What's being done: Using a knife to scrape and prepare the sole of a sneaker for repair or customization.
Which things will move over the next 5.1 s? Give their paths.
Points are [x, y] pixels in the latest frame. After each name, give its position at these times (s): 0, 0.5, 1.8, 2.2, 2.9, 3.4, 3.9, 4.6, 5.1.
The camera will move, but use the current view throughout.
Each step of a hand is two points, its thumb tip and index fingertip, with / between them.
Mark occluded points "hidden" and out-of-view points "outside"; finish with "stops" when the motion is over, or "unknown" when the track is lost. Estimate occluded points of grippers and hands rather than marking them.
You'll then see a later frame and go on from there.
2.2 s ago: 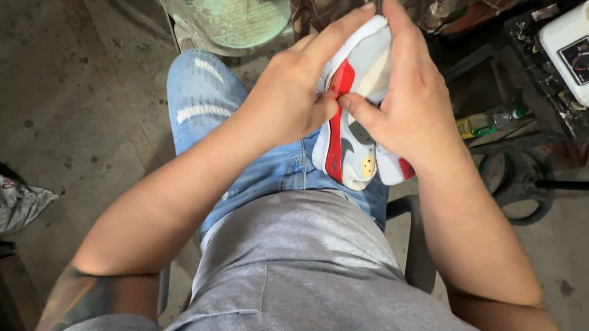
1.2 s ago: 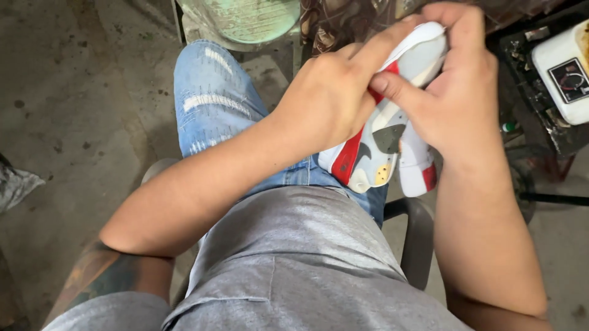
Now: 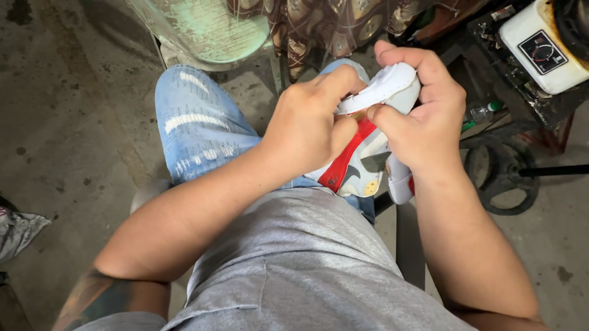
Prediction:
gray and red sneaker upper: [370, 145] [363, 157] [375, 156] [366, 153] [361, 153] [359, 160] [364, 157] [339, 155] [349, 139]
white sole with yellow glue residue: [359, 101] [371, 96] [372, 106] [337, 138] [350, 123] [350, 121] [358, 118] [327, 127] hidden
left hand: [355, 114]/[359, 92] [364, 120]/[399, 61] [365, 126]/[410, 83] [353, 113]/[388, 85] [347, 156]/[368, 104] [351, 145]/[393, 112] [347, 131]/[374, 93] [335, 142]/[329, 112] [344, 153]/[339, 100]
right hand: [373, 103]/[385, 64] [362, 107]/[387, 56] [373, 119]/[382, 68] [371, 123]/[372, 76] [353, 150]/[394, 49] [354, 136]/[386, 50] [365, 131]/[397, 55] [321, 166]/[368, 84] [314, 166]/[359, 95]

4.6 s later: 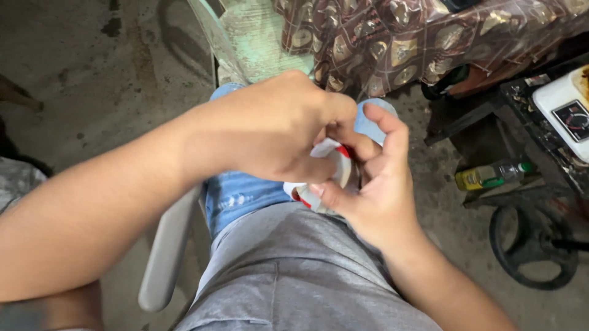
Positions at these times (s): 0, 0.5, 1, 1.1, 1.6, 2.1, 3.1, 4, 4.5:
gray and red sneaker upper: [331, 177] [341, 162] [339, 167] [342, 165] [341, 141] [334, 126] [331, 149] [319, 151] [309, 162]
white sole with yellow glue residue: [322, 149] hidden hidden hidden [320, 137] [323, 120] [321, 122] [309, 128] [298, 142]
left hand: [326, 163]/[322, 135] [334, 174]/[331, 124] [312, 178]/[324, 137] [311, 176]/[321, 138] [320, 174]/[321, 157] [311, 145]/[314, 135] [298, 152]/[291, 146] [291, 138]/[278, 133] [281, 163]/[279, 141]
right hand: [316, 185]/[367, 112] [309, 184]/[353, 121] [323, 177]/[348, 122] [320, 178]/[348, 123] [321, 163]/[344, 124] [315, 141]/[340, 103] [312, 153]/[338, 111] [306, 153]/[330, 115] [283, 181]/[318, 126]

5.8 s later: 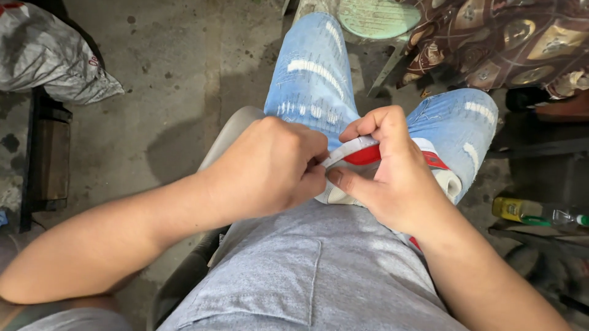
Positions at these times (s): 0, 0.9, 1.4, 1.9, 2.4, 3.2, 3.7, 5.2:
gray and red sneaker upper: [364, 167] [352, 160] [355, 159] [356, 161] [358, 172] [398, 189] [380, 137] [373, 158]
white sole with yellow glue residue: [354, 147] [350, 137] [348, 137] [349, 139] [430, 157] [361, 173] [343, 128] [349, 125]
left hand: [315, 175]/[307, 169] [310, 159]/[296, 156] [312, 157]/[308, 145] [312, 159]/[305, 149] [319, 161]/[320, 156] [418, 143]/[416, 122] [409, 40]/[395, 33] [339, 159]/[404, 71]
right hand: [331, 176]/[361, 132] [328, 161]/[355, 124] [325, 161]/[361, 124] [327, 165]/[359, 126] [345, 180]/[344, 153] [426, 188]/[438, 169] [426, 93]/[438, 72] [383, 133]/[423, 101]

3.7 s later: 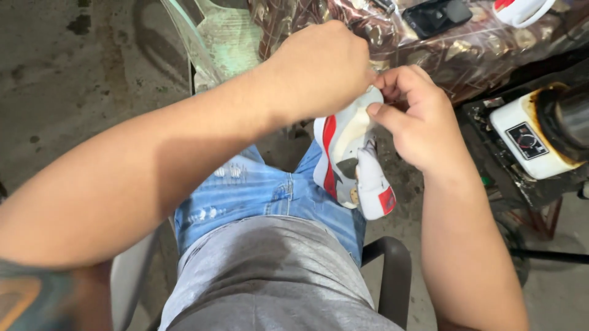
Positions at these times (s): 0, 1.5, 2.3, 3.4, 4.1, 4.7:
gray and red sneaker upper: [350, 147] [352, 162] [352, 170] [348, 186] [441, 170] [334, 152]
white sole with yellow glue residue: [319, 147] [324, 139] [326, 138] [322, 137] [289, 113] [215, 25]
left hand: [353, 75]/[341, 72] [330, 169]/[358, 96] [344, 170]/[347, 111] [330, 154]/[373, 102] [287, 139]/[307, 116] [222, 45]/[224, 26]
right hand: [372, 109]/[376, 93] [353, 143]/[375, 114] [354, 153]/[376, 134] [375, 168]/[405, 172] [512, 170]/[524, 154] [340, 107]/[335, 82]

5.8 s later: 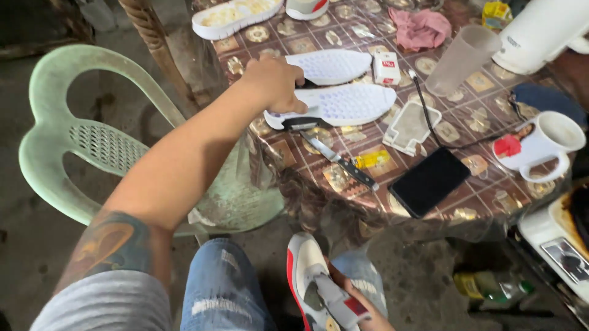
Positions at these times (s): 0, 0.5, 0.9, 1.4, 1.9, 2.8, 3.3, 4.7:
gray and red sneaker upper: [318, 287] [338, 285] [333, 276] [429, 160] [413, 180] [377, 182] [328, 258] outside
white and black air-cushion sole: [331, 106] [323, 97] [301, 65] [359, 171] [343, 204] [324, 203] [269, 302] [271, 306]
left hand: [303, 113]/[297, 81] [299, 115]/[289, 86] [291, 104]/[263, 57] [355, 189]/[362, 172] [356, 190]/[345, 146] [341, 200]/[322, 153] [306, 247]/[273, 183] [300, 329]/[306, 289]
right hand: [348, 279]/[328, 269] [367, 307]/[358, 288] [355, 315]/[357, 274] [444, 203]/[444, 164] [423, 205]/[416, 176] [377, 242]/[389, 208] [339, 308]/[353, 266] [304, 318]/[310, 288]

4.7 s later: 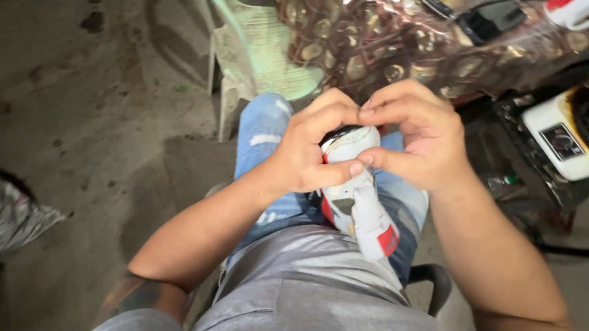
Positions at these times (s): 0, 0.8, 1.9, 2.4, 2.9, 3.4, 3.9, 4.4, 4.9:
gray and red sneaker upper: [352, 184] [341, 148] [287, 143] [285, 141] [313, 149] [397, 163] [401, 174] [416, 189] [371, 143]
white and black air-cushion sole: [336, 136] [309, 159] [277, 165] [274, 164] [306, 176] [376, 186] [379, 197] [394, 215] [350, 170]
left hand: [360, 166]/[365, 126] [349, 108]/[324, 72] [243, 112]/[226, 94] [215, 116]/[214, 108] [276, 166]/[246, 120] [351, 176]/[352, 138] [370, 196]/[372, 160] [408, 239]/[399, 213] [303, 132]/[287, 104]
right hand: [362, 157]/[369, 125] [361, 201]/[365, 157] [343, 174]/[344, 158] [326, 205]/[352, 131] [352, 194]/[377, 140] [396, 197]/[433, 151] [389, 195]/[438, 150] [386, 184]/[423, 147] [392, 203]/[436, 149]

